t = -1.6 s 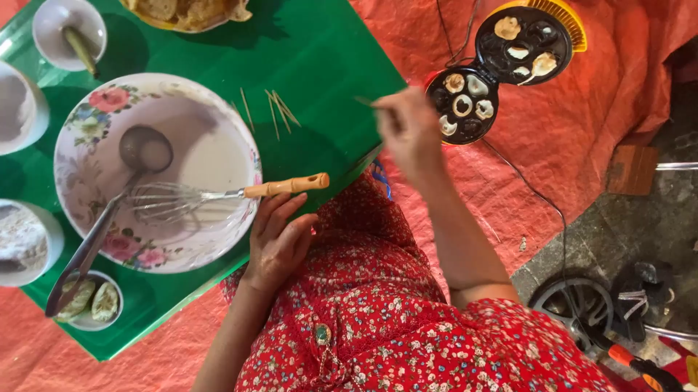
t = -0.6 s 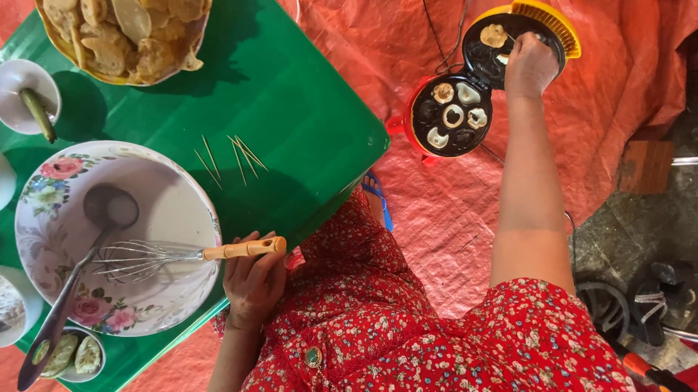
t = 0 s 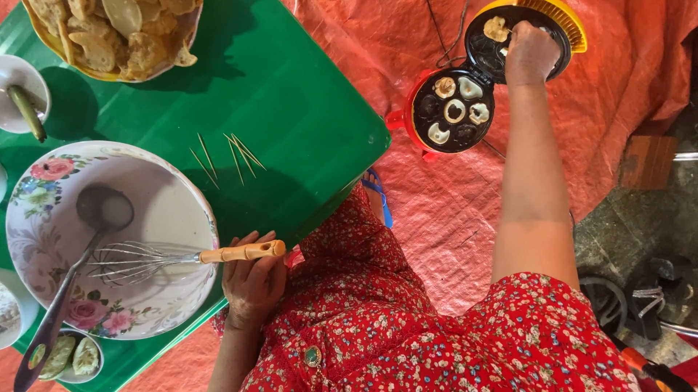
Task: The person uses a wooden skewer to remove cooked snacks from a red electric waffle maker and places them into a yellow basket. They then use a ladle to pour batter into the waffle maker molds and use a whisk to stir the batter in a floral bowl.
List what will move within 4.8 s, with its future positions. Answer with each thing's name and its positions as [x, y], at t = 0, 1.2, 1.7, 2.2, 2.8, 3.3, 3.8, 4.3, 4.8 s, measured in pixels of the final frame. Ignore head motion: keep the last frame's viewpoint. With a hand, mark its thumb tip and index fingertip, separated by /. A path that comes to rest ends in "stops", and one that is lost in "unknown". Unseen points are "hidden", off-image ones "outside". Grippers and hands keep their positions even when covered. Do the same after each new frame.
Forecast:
wooden toothpick skewer: [507, 30] hidden [510, 25] [508, 37] [510, 42] [500, 46] [510, 42] hidden hidden
right hand: [519, 30]/[514, 35] [521, 36]/[518, 42] [518, 26]/[519, 26] [516, 41]/[512, 39] [521, 49]/[512, 47] [507, 52]/[501, 49] [514, 49]/[510, 47] [515, 35]/[507, 34] [503, 46]/[499, 42]

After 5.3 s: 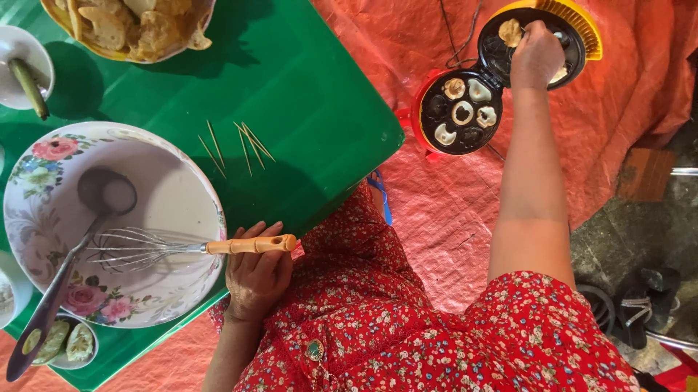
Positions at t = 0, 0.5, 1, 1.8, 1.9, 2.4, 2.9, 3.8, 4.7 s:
right hand: [531, 29]/[526, 30] [520, 35]/[514, 35] [544, 40]/[541, 37] [534, 29]/[529, 26] [535, 29]/[529, 27] [529, 27]/[525, 27] [527, 36]/[520, 28] [512, 44]/[517, 40] [509, 46]/[515, 43]

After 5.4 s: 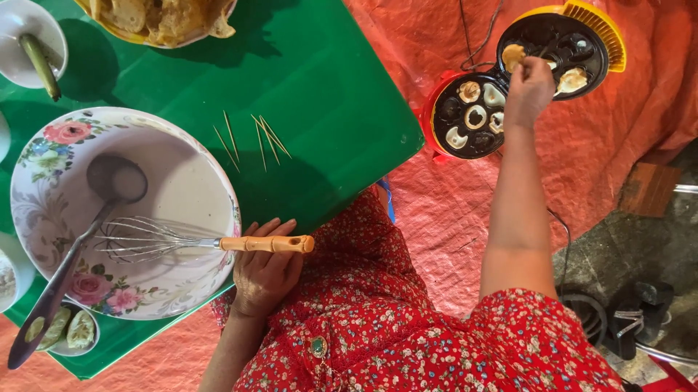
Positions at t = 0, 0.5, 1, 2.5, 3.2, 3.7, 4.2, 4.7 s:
wooden toothpick skewer: [542, 53] [503, 29] outside outside hidden hidden hidden hidden
round golden-brown snack: [513, 56] [473, 37] outside outside hidden hidden hidden hidden
left hand: [301, 244]/[296, 247] [290, 258]/[289, 253] [263, 285]/[255, 281] [265, 287]/[265, 279] [287, 276]/[288, 268] [282, 271]/[283, 270] stops
right hand: [521, 63]/[517, 63] [488, 47]/[495, 44] outside [232, 26]/[192, 5] [535, 130]/[532, 133] [572, 79]/[562, 69] [564, 84]/[556, 73] [565, 90]/[554, 77]

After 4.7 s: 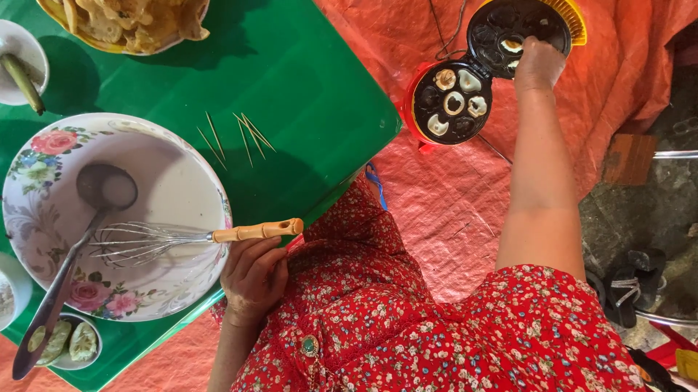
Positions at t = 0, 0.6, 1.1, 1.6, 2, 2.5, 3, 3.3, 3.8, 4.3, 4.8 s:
wooden toothpick skewer: hidden hidden hidden hidden hidden [486, 78] [477, 74] [476, 75] [474, 77] [473, 79] [482, 92]
small pale snack piece: [511, 45] [511, 45] [510, 44] [509, 48] [499, 60] [467, 74] [467, 74] [467, 75] [465, 74] [464, 74] [478, 82]
right hand: [538, 66]/[527, 55] [542, 59]/[530, 49] [541, 49]/[531, 45] [544, 64]/[529, 55] [531, 66]/[520, 61] [514, 76]/[497, 77] [487, 78]/[478, 81] [488, 88]/[477, 83] [479, 76]/[469, 81] [475, 83]/[472, 83] [485, 100]/[485, 97]

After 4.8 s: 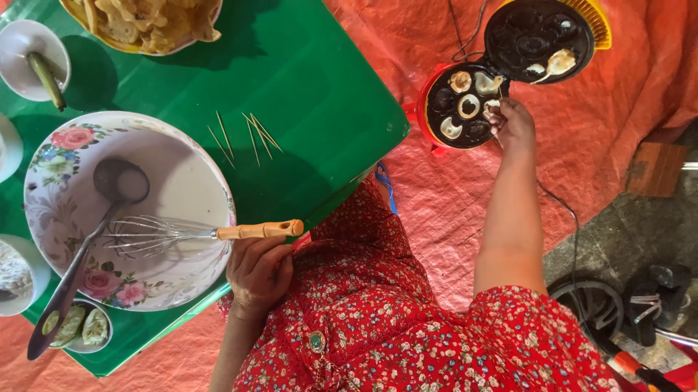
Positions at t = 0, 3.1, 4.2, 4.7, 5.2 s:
wooden toothpick skewer: [501, 93] hidden [583, 77] [569, 66] [568, 63]
left hand: [290, 248]/[292, 247] [276, 264]/[276, 258] [290, 251]/[287, 250] stops
right hand: [503, 101]/[504, 98] outside [588, 83]/[584, 81] [576, 74]/[570, 73] [580, 73]/[570, 73]

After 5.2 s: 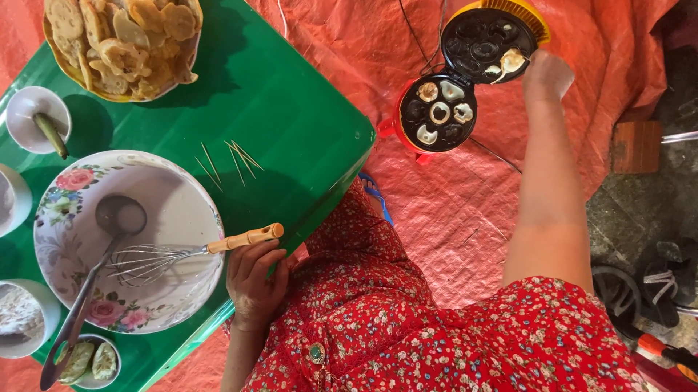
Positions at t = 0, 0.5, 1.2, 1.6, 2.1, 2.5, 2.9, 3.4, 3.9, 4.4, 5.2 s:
pale snack with batter tail: [511, 60] [512, 61] [514, 61] [514, 60] [514, 59] [515, 60] [515, 59] [514, 61] [516, 60] [514, 60] [417, 111]
right hand: [539, 66]/[530, 67] [541, 71]/[532, 67] [543, 60]/[543, 62] [544, 61]/[537, 60] [542, 67]/[531, 63] [540, 69]/[528, 61] [536, 58]/[531, 59] [534, 62]/[526, 59] [540, 55]/[531, 55] [533, 55]/[526, 57] [497, 102]/[493, 99]

